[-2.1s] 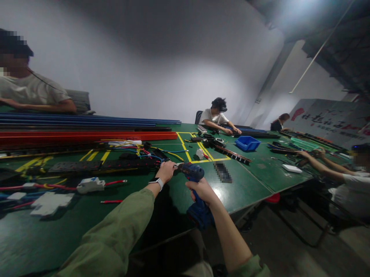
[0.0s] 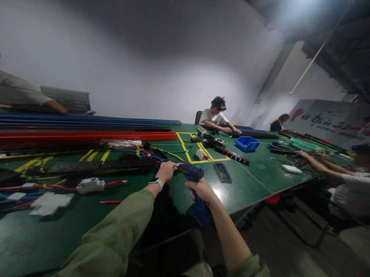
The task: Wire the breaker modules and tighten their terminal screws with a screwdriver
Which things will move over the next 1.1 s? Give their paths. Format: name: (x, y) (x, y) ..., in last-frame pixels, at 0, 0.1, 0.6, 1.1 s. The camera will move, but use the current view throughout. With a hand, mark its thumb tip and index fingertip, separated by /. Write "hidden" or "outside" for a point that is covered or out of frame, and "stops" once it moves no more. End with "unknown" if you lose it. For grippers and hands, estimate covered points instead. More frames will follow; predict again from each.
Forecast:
blue cordless drill: (195, 189) (195, 188) (195, 188) (201, 195)
right hand: (186, 184)/(188, 183) (186, 184)/(188, 183) (186, 184)/(189, 184) (192, 190)/(192, 189)

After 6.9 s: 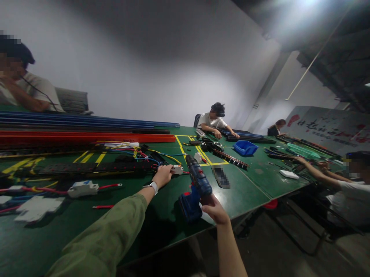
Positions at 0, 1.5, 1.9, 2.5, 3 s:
blue cordless drill: (196, 191) (194, 188) (195, 189) (201, 188) (209, 193)
small white wired breaker module: (177, 170) (184, 167) stops
left hand: (172, 172)/(173, 168) (186, 174)/(186, 168) unknown
right hand: (201, 202)/(199, 183) (189, 186)/(188, 184) (189, 187)/(188, 184) (194, 183)/(194, 185) (199, 187)/(200, 184)

